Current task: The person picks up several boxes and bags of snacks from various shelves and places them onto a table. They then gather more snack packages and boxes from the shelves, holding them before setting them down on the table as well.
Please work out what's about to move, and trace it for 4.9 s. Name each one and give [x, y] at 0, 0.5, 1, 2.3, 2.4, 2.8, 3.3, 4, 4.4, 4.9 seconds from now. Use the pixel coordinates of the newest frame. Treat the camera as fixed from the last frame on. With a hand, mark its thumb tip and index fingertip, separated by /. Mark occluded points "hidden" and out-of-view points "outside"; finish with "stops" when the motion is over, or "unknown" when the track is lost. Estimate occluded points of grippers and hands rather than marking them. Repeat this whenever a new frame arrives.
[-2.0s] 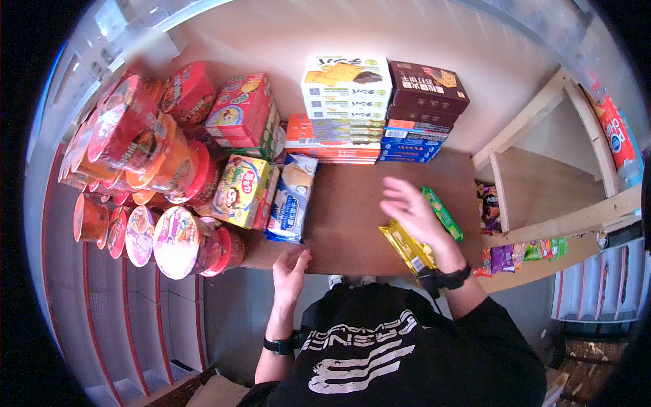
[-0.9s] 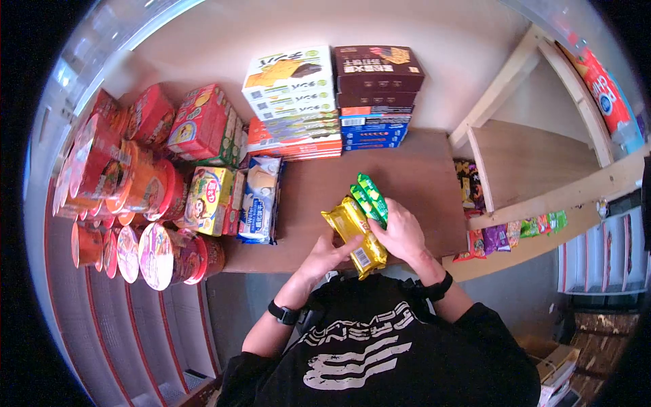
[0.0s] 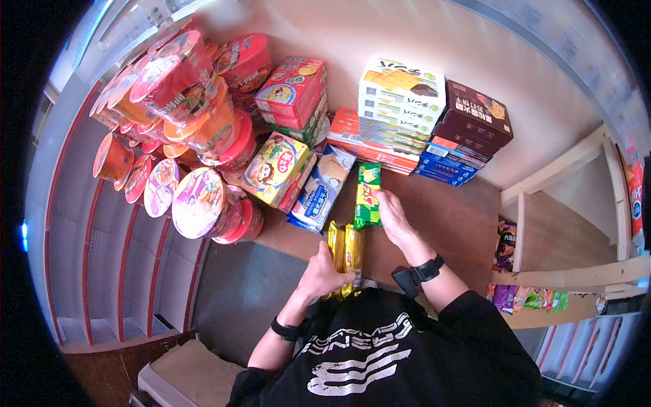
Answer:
green snack packs: [368, 195] [362, 195] [353, 193] [352, 193] [352, 193] [352, 193] hidden hidden hidden hidden
yellow snack packs: [345, 257] [326, 279] [317, 285] [398, 237] [398, 230] [375, 197] [357, 190] [350, 189] stops
left hand: [354, 272]/[330, 251] [325, 295]/[329, 259] [313, 305]/[320, 268] [399, 270]/[387, 218] [390, 268]/[379, 220] [354, 276]/[345, 248] [338, 276]/[332, 251] [339, 254]/[318, 222] stops
right hand: [376, 190]/[366, 194] [370, 192]/[362, 190] [354, 194]/[358, 186] [395, 232]/[390, 222] [401, 223]/[392, 219] [379, 186]/[373, 182] [361, 179]/[369, 180] [348, 197]/[356, 186] [346, 207]/[367, 174] [336, 209]/[372, 179]

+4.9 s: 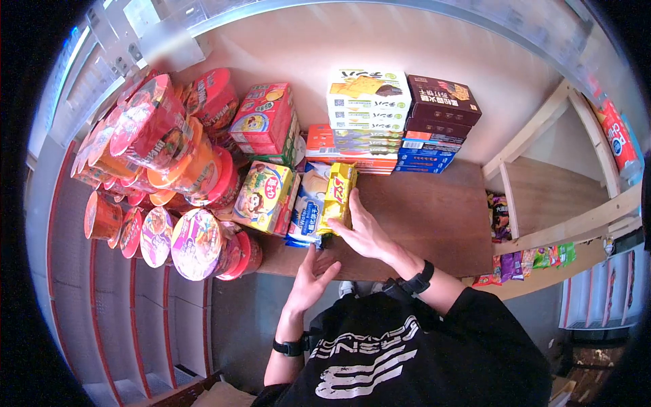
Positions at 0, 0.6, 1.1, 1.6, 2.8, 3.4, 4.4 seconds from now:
left hand: [338, 266]/[313, 242] [350, 294]/[356, 282] [398, 310]/[399, 291] [472, 350]/[475, 335] [563, 254]/[572, 238] [585, 266]/[586, 264] [600, 281]/[604, 275]
right hand: [330, 221]/[357, 186] [330, 246]/[340, 196] [452, 280]/[472, 255] [504, 352]/[510, 343] [542, 384]/[543, 383] [566, 363]/[565, 362] [591, 340]/[590, 339]

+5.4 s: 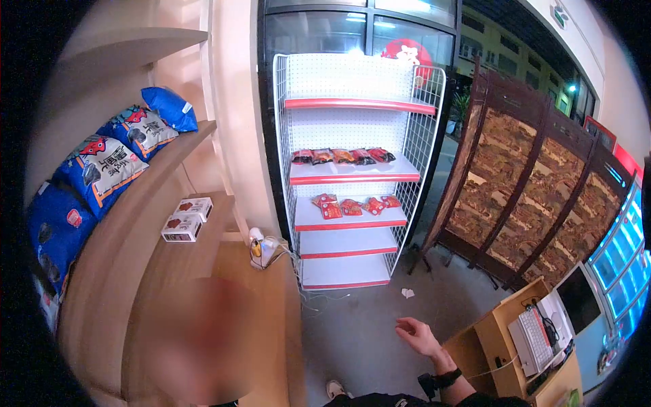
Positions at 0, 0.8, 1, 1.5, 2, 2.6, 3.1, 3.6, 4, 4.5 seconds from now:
white Bebin biscuit box: [181, 227] [181, 227] [181, 227] [181, 227] [181, 227] [181, 227] [181, 227] [181, 227] [181, 227] [185, 260]
white Bebin biscuit box: [193, 210] [193, 210] [193, 210] [193, 210] [193, 210] [193, 210] [193, 210] [193, 210] [195, 208] [188, 242]
left hand: [172, 339]/[159, 336] [183, 327]/[159, 325] [193, 310]/[170, 310] [204, 256]/[173, 255] [206, 256]/[184, 257] [205, 258]/[185, 259] [205, 259]/[184, 260] [203, 257]/[182, 260] [204, 255]/[182, 257] [194, 258]/[180, 273]
right hand: [398, 330]/[399, 320] [345, 286]/[346, 279] [345, 279]/[344, 272] [375, 250]/[376, 245] [355, 236]/[355, 233] [316, 231]/[314, 229] [282, 246]/[280, 244] [239, 223]/[236, 219] [195, 199]/[196, 186] [198, 239]/[190, 219]

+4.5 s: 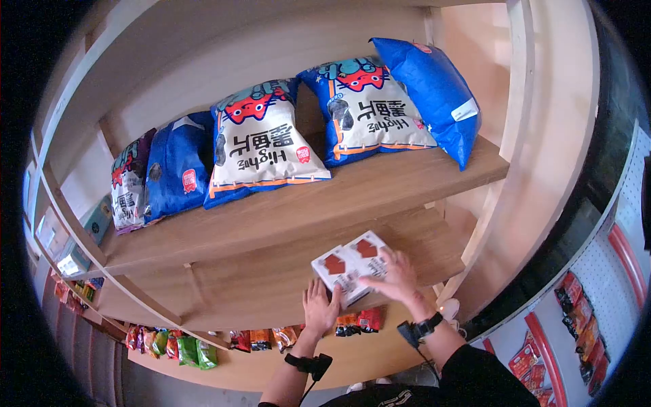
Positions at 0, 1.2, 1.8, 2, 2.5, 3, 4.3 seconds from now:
white Bebin biscuit box: [340, 274] [258, 386] outside outside outside outside hidden
white Bebin biscuit box: [371, 257] [294, 363] outside outside outside [142, 399] [122, 398]
left hand: [339, 289]/[320, 279] [258, 396]/[244, 379] outside outside outside outside unknown
right hand: [364, 281]/[386, 248] [294, 382]/[282, 354] outside outside outside [126, 384]/[131, 391] [106, 393]/[113, 398]

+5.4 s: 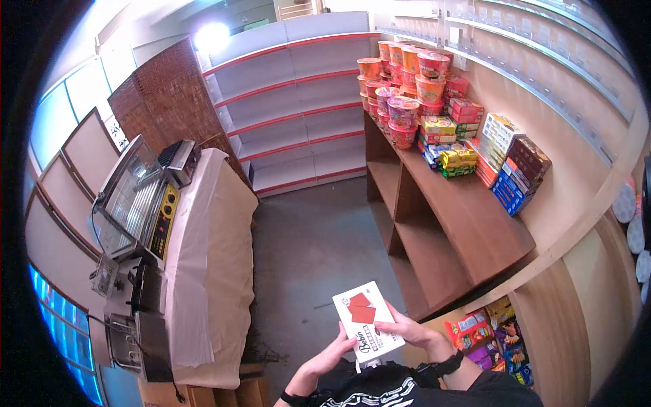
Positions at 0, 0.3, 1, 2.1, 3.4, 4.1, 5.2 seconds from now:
white Bebin biscuit box: hidden hidden [329, 243] [460, 216] [491, 201] [455, 188] [461, 188]
white Bebin biscuit box: [368, 321] [353, 297] [319, 226] [452, 192] [475, 199] [472, 173] [474, 174]
left hand: [355, 337]/[349, 322] [350, 315]/[353, 305] [306, 233]/[317, 241] [446, 194]/[446, 201] [460, 195]/[471, 186] [436, 183]/[441, 177] [461, 172]/[463, 186]
right hand: [375, 324]/[375, 300] [360, 294]/[369, 278] [320, 220]/[342, 207] [464, 197]/[470, 203] [473, 196]/[487, 203] [472, 171]/[476, 180] [475, 205]/[481, 214]

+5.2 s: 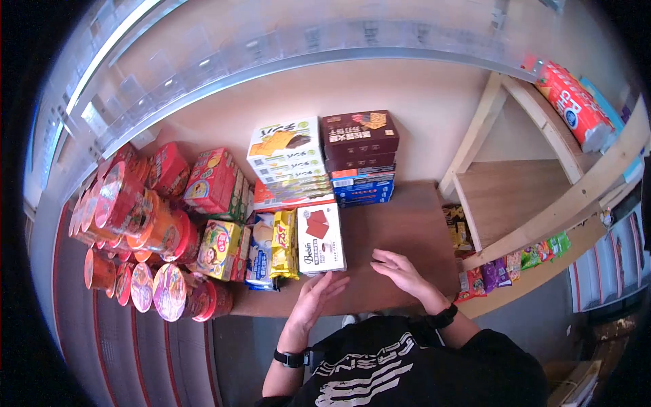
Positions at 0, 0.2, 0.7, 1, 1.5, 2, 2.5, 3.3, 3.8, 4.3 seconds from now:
left hand: [327, 273]/[339, 269] [320, 267]/[334, 264] [314, 265]/[328, 261] [355, 294]/[355, 285] [355, 289]/[354, 283] [354, 291]/[352, 283] [355, 293]/[348, 280] [410, 275]/[405, 271] [407, 265]/[398, 264] [408, 265]/[395, 255]
right hand: [375, 265]/[376, 249] [395, 261]/[394, 249] [402, 269]/[400, 257] [405, 269]/[402, 260] [397, 277]/[406, 279] [387, 278]/[396, 267] [328, 273]/[326, 237] [559, 233]/[562, 229] [529, 210]/[537, 198] [528, 208]/[537, 197]

